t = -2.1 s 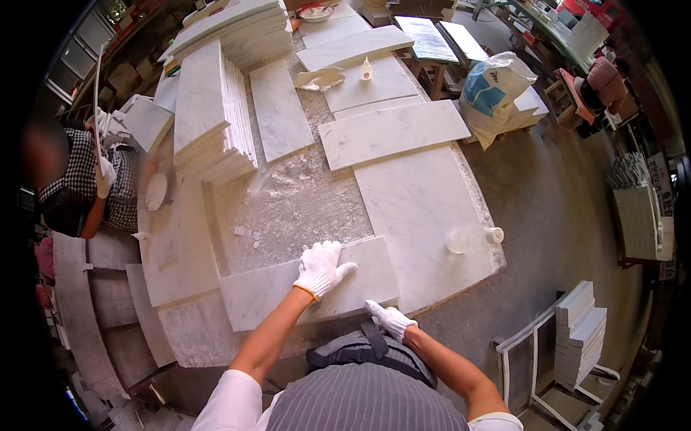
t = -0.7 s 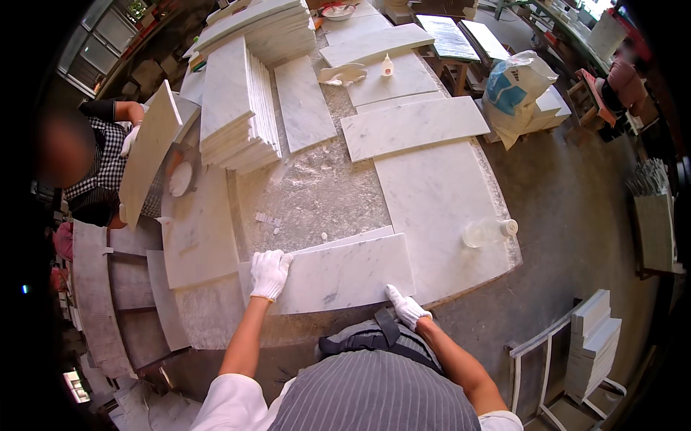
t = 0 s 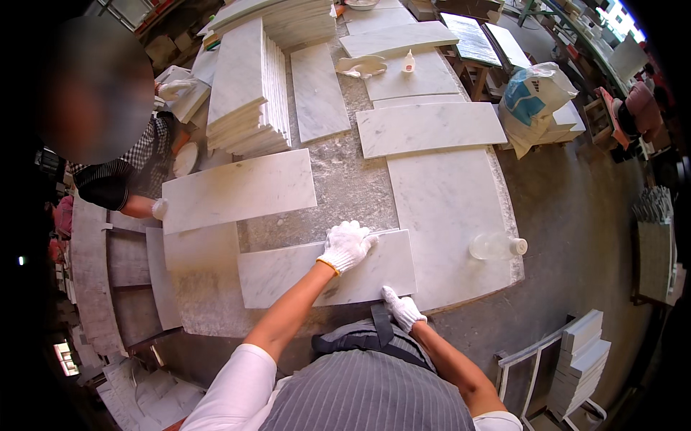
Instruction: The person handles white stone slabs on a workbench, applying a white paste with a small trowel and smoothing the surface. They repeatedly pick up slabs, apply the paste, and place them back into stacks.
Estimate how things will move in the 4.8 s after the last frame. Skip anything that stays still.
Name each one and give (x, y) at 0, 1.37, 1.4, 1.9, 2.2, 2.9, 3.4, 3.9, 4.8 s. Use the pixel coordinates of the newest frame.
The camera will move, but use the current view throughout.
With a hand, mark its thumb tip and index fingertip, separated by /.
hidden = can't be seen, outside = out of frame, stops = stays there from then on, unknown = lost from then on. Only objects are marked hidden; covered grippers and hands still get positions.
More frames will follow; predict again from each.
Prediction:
white marble slab: (432, 127) (432, 127) (432, 127) (435, 129) (442, 123) (440, 156) (316, 294) (308, 283) (332, 278)
left hand: (373, 239)/(365, 238) (433, 280)/(429, 272) (433, 280)/(430, 271) (434, 283)/(429, 277) (431, 284)/(425, 278) (399, 271)/(410, 256) (290, 305)/(288, 290) (279, 299)/(280, 291) (240, 292)/(237, 292)
right hand: (384, 287)/(384, 306) (509, 149)/(514, 150) (505, 145)/(511, 145) (501, 128)/(497, 135) (507, 127)/(502, 131) (568, 113)/(555, 111) (462, 270)/(459, 260) (404, 263)/(411, 275) (387, 245)/(397, 237)

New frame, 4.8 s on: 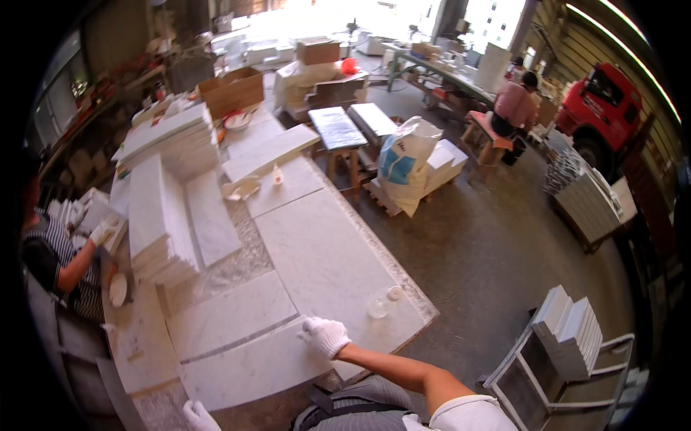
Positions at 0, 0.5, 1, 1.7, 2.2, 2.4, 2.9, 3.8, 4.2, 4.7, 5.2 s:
white marble slab: (257, 366) (267, 355) stops
left hand: (195, 400)/(193, 401) (208, 364)/(204, 365) (211, 364)/(205, 364) (200, 385)/(193, 384) (325, 399)/(313, 390) (409, 385)/(407, 378) (456, 335)/(446, 336) (425, 292)/(421, 283) (423, 293)/(420, 286) (379, 225)/(375, 224) (358, 160)/(352, 158)
right hand: (300, 334)/(308, 325) (323, 366)/(316, 335) (320, 364)/(319, 330) (313, 368)/(319, 334) (395, 391)/(388, 371) (459, 380)/(458, 367) (472, 346)/(469, 337) (442, 269)/(434, 264) (436, 227)/(427, 229) (404, 195)/(398, 197) (374, 166)/(371, 170)

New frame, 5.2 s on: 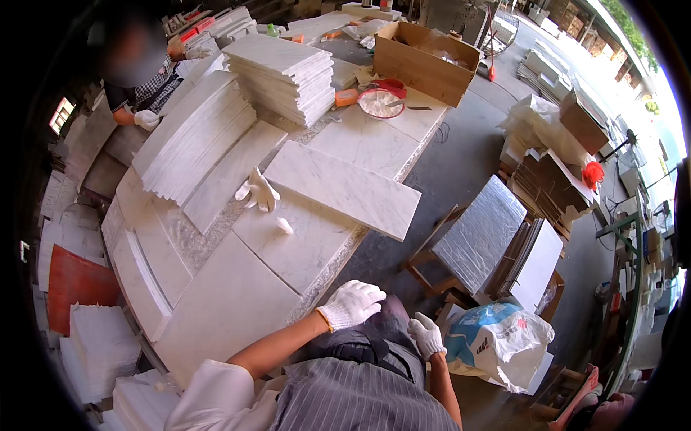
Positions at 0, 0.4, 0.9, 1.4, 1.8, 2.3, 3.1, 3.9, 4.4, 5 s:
left hand: (379, 308)/(382, 297) (397, 233)/(391, 210) (376, 206)/(367, 183) (403, 216)/(399, 196) (290, 160)/(273, 154) (421, 238)/(421, 229) (386, 235)/(383, 247) (384, 231)/(386, 241) (358, 225)/(355, 236) (352, 223)/(351, 232)
right hand: (413, 321)/(415, 315) (420, 263)/(422, 256) (432, 228)/(431, 228) (416, 211)/(423, 201) (413, 208)/(415, 209) (425, 201)/(413, 211) (405, 203)/(414, 199) (415, 199)/(411, 198) (400, 197)/(401, 193) (394, 203)/(396, 199)

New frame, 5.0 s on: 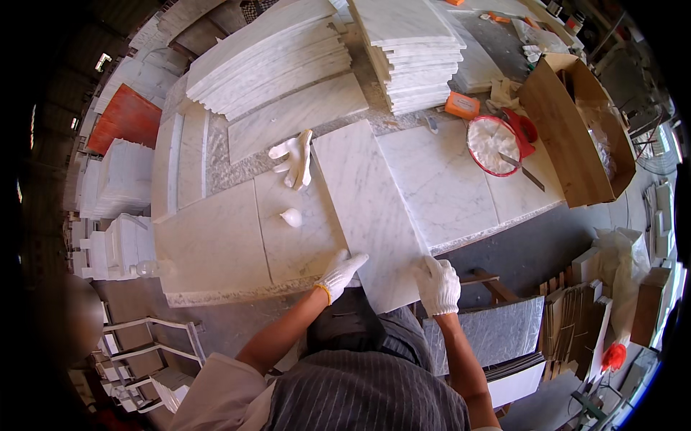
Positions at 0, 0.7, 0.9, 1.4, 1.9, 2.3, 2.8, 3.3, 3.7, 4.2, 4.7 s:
white marble slab: (371, 214) (376, 211) (380, 211) (387, 213) (383, 216) (362, 218) (371, 220) (373, 224) (369, 224) (373, 225) (388, 221)
small white glue bottle: (292, 218) (292, 218) (292, 218) (294, 213) (435, 193) (553, 181) (543, 185) (535, 193) (541, 190) (542, 175) (555, 170)
left hand: (366, 254)/(362, 257) (368, 246)/(372, 255) (372, 247)/(370, 255) (381, 253)/(374, 272) (376, 254)/(369, 273) (357, 254)/(357, 255) (377, 253)/(380, 250) (387, 252)/(386, 245) (380, 254)/(384, 245) (390, 253)/(392, 244) (401, 251)/(396, 243)
right hand: (418, 270)/(426, 265) (386, 250)/(392, 231) (342, 239)/(339, 218) (309, 225)/(299, 211) (434, 198)/(441, 184) (548, 178)/(555, 181) (539, 216)/(551, 199) (540, 213)/(548, 204) (533, 200)/(535, 190) (536, 180)/(545, 171) (482, 216)/(479, 194)

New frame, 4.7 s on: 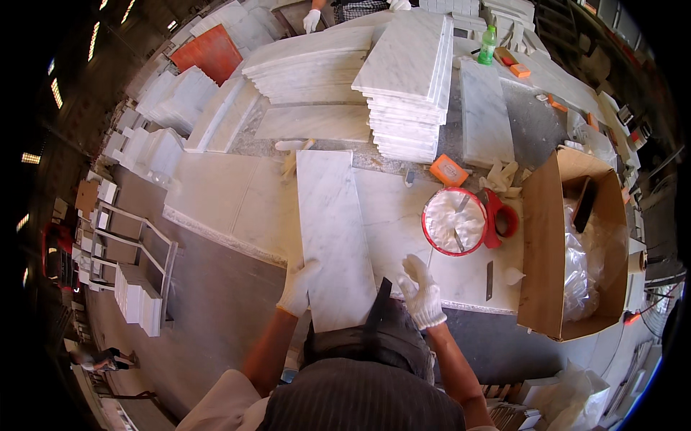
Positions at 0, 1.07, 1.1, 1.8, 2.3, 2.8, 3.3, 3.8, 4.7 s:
white marble slab: (335, 239) (362, 244) (363, 250) (393, 255) (388, 252) stops
thin metal blade trowel: (459, 241) (459, 241) (459, 241) (459, 241) (459, 241) (459, 241) (462, 244) (458, 234) (449, 212)
left hand: (318, 264)/(322, 256) (359, 275)/(364, 278) (353, 267)/(360, 269) (364, 231)/(368, 227) (348, 221)/(363, 220) (347, 218)/(366, 219) (347, 217)/(366, 219) (349, 231)/(358, 227) (351, 232)/(358, 230)
right hand: (400, 276)/(413, 257) (395, 281)/(398, 273) (397, 284)/(400, 278) (419, 276)/(423, 275) (414, 268)/(422, 266) (457, 275)/(477, 264) (460, 250)/(470, 239) (468, 243)/(471, 239) (462, 220)/(460, 220)

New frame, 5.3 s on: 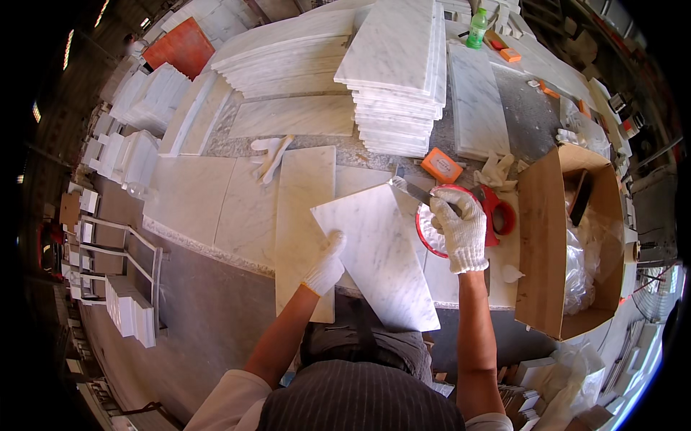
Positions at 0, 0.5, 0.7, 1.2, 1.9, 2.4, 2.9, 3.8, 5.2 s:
small white glue bottle: (511, 274) (511, 274) (511, 274) (511, 274) (511, 274) (508, 274) (497, 245) (421, 192) (420, 191)
thin metal blade trowel: (417, 193) (415, 190) (413, 190) (417, 190) (460, 239) stops
left hand: (338, 236)/(346, 236) (339, 235)/(347, 231) (339, 236)/(346, 231) (338, 236)/(347, 231) (333, 230)/(341, 229) (332, 224)/(344, 226) (341, 226)/(346, 225) (349, 228)/(353, 226) (348, 229)/(355, 228)
right hand: (434, 201)/(435, 196) (436, 201)/(436, 195) (434, 201)/(435, 195) (442, 205)/(444, 198) (465, 249)/(472, 239) (504, 281)/(519, 277) (491, 255)/(500, 243) (434, 195)/(429, 180) (428, 192)/(423, 178)

